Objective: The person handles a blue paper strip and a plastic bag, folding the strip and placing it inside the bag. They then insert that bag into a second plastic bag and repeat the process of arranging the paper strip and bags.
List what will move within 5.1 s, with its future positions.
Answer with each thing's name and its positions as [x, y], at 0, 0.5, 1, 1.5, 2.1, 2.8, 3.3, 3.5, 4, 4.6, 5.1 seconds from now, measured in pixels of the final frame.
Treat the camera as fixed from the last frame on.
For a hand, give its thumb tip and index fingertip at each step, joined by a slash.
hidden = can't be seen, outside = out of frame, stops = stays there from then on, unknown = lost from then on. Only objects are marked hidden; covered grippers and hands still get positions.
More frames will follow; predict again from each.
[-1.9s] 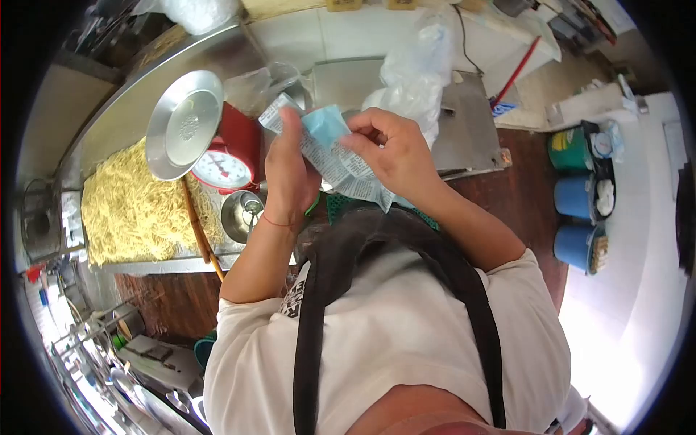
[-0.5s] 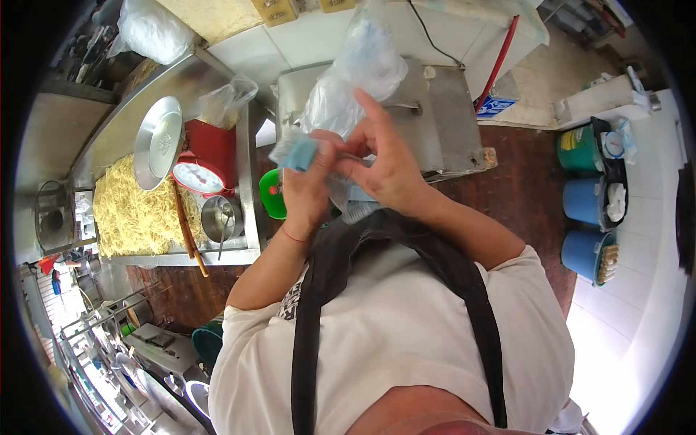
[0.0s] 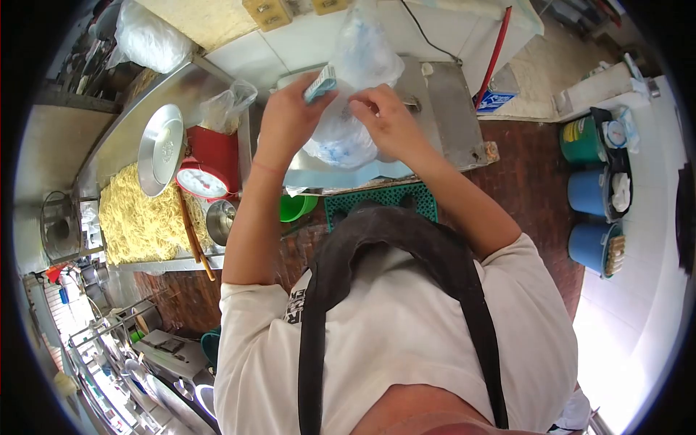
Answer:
blue paper strip of labels: [321, 172] [315, 162] [322, 156] [324, 151] [278, 132] [234, 156] [387, 52] [351, 57] [326, 94] [312, 107] [314, 116]
clear plastic bag: [340, 128] [342, 127] [336, 114] [340, 117] [322, 82] [514, 133] outside outside [389, 57] [363, 75] [371, 74]
left hand: [331, 93]/[318, 77] [332, 93]/[327, 82] [331, 91]/[325, 84] [330, 101]/[315, 88] [257, 86]/[255, 80] [227, 103]/[244, 82] outside [330, 13]/outside [322, 24]/[326, 26] [330, 49]/[333, 52] [334, 67]/[338, 73]
right hand: [354, 108]/[355, 101] [348, 96]/[360, 80] [328, 131]/[363, 80] [371, 106]/[380, 86] [379, 98]/[370, 90] [460, 86]/[443, 73] outside [459, 26]/[418, 9] [410, 6]/outside [380, 55]/[382, 48] [383, 71]/[388, 72]

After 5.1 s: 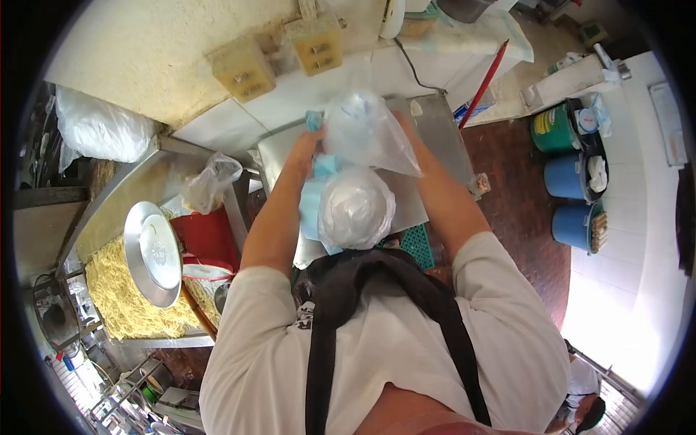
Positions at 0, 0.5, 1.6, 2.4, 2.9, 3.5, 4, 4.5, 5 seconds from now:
blue paper strip of labels: [313, 190] [308, 188] [302, 241] [299, 233] [306, 285] [386, 276] [369, 266] [368, 263] [375, 269]
clear plastic bag: [364, 130] [357, 116] [368, 152] [341, 164] [350, 131] stops
left hand: [327, 131]/[331, 135] [336, 138]/[330, 116] [270, 188]/[263, 183] [287, 180]/[283, 178] [275, 255]/[276, 254] [365, 239]/[347, 220] [360, 208]/[347, 198] [357, 206]/[346, 201] [353, 215]/[344, 211]
right hand: [376, 124]/[380, 123] [376, 144]/[386, 92] [403, 147]/[397, 127] [338, 123]/[318, 109] [345, 213]/[349, 182] [424, 231]/[429, 224] [382, 211]/[388, 189] [371, 216]/[393, 166] [384, 190]/[395, 158]

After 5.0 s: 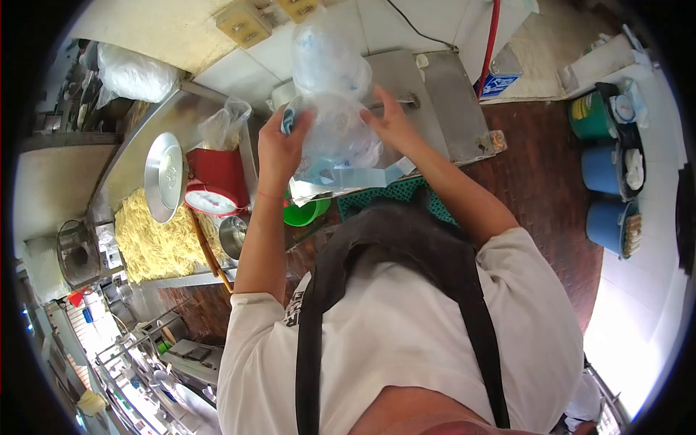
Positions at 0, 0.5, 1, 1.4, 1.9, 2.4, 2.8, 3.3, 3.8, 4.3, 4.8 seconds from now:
blue paper strip of labels: [332, 174] [304, 166] [226, 192] [256, 189] [272, 114] [300, 129] [298, 140] [284, 125] [303, 95] [295, 116] [206, 146]
clear plastic bag: [337, 133] [331, 128] [287, 106] [369, 149] [316, 31] [328, 71] [330, 77] [321, 58] [326, 57] [334, 54] [340, 60]
left hand: [306, 114]/[303, 114] [286, 92]/[279, 87] [169, 183]/[179, 142] [248, 132]/[264, 107] [237, 52]/[254, 45] [294, 70]/[306, 67] [302, 82]/[312, 82] [294, 72]/[290, 63] [315, 81]/[315, 78] [300, 84]/[300, 83] [161, 146]/[194, 118]
right hand: [361, 113]/[376, 86] [372, 118]/[372, 99] [358, 92]/[355, 95] [321, 69]/[313, 65] [366, 20]/[356, 17] [359, 57]/[357, 60] [358, 59]/[360, 65] [336, 62]/[356, 30] [333, 73]/[350, 41] [346, 71]/[362, 38] [226, 138]/[218, 113]

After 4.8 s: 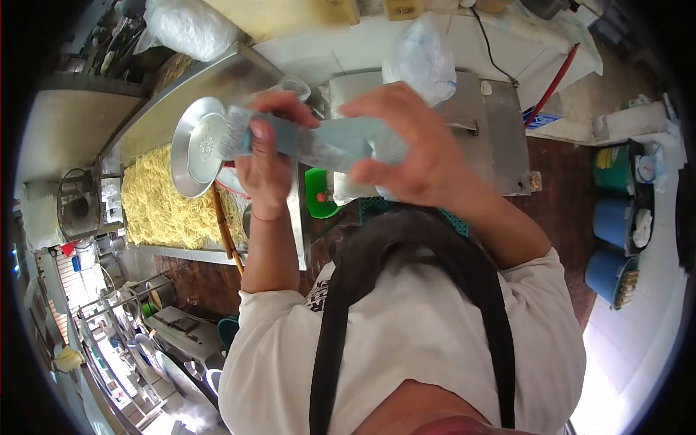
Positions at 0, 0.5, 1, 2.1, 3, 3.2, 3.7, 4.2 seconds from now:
blue paper strip of labels: [315, 141] [311, 203] [351, 214] [415, 212] [402, 181] [406, 188] [409, 185] [413, 184]
clear plastic bag: [402, 155] [402, 155] [402, 155] [402, 155] [382, 127] [382, 129] [389, 135] [390, 144]
left hand: [254, 125]/[298, 100] [290, 171]/[301, 164] [344, 177]/[353, 172] [412, 197]/[407, 188] [391, 108]/[393, 126] [404, 141]/[390, 128] [406, 124]/[405, 108] [420, 133]/[412, 116]
right hand: [353, 143]/[350, 109] [324, 197]/[324, 168] [369, 211]/[366, 198] [414, 212]/[444, 152] [434, 154]/[469, 115] [440, 153]/[470, 115] [459, 162]/[457, 152] [435, 151]/[431, 144]

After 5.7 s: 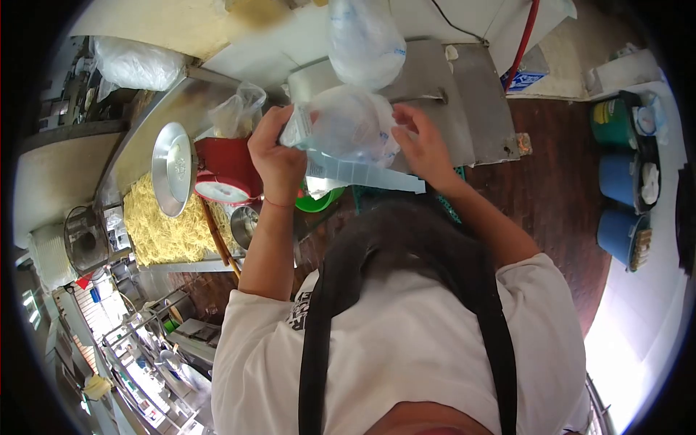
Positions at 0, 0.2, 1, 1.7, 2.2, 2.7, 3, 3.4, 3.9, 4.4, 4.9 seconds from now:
blue paper strip of labels: [337, 169] [327, 166] [315, 162] [235, 194] [231, 214] [259, 176] [306, 124] [312, 59] [404, 116] [399, 101] [412, 106]
clear plastic bag: [348, 125] [339, 119] [325, 98] [266, 114] [238, 125] [484, 86] [433, 36] [417, 17] [349, 33] [347, 35] [353, 44]
left hand: [312, 120]/[301, 111] [296, 102]/[287, 104] [294, 96]/[289, 94] [159, 166]/[165, 139] [161, 163]/[178, 143] [218, 89]/[256, 62] [312, 49]/[313, 40] outside [331, 35]/[342, 30] [352, 43]/[360, 43] [357, 51]/[363, 54]
right hand: [394, 131]/[398, 108] [376, 126]/[380, 104] [359, 153]/[369, 106] [363, 112]/[355, 105] [419, 96]/[398, 95] [442, 12]/[425, 8] [403, 6]/[390, 4] outside [391, 31]/[393, 35] [393, 44]/[398, 39] [392, 44]/[393, 41]

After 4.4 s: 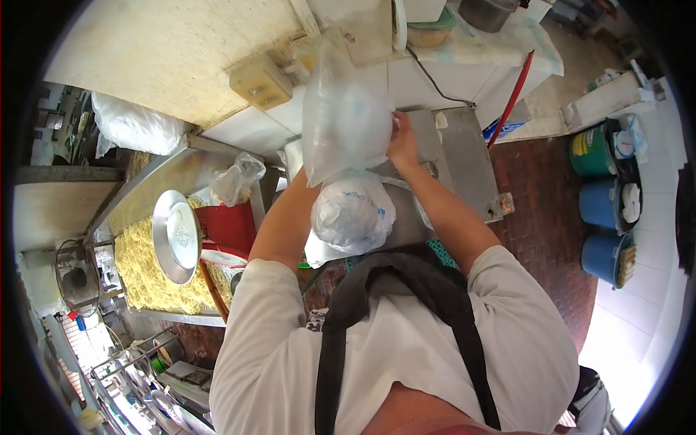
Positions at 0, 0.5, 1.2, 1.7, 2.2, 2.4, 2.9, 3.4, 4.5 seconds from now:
blue paper strip of labels: [394, 182] [405, 185] [418, 199] [419, 207] [328, 167] [336, 160] [259, 206] [217, 318] [361, 316]
clear plastic bag: [346, 114] [350, 122] [354, 130] [363, 123] [363, 122] [366, 126] [367, 136] stops
left hand: [351, 122]/[358, 121] [355, 130]/[360, 131] [356, 135]/[359, 137] [364, 133]/[364, 136] [344, 148]/[344, 145] [348, 157]/[349, 150] [214, 187]/[238, 169] [167, 309]/[186, 285] [370, 321]/[364, 288]
right hand: [390, 125]/[394, 118] [388, 121]/[388, 117] [390, 138]/[388, 137] [390, 150]/[391, 139] [368, 164]/[384, 121] [369, 169]/[384, 130] [400, 173]/[405, 148] [250, 331]/[240, 308] [401, 323]/[405, 311]

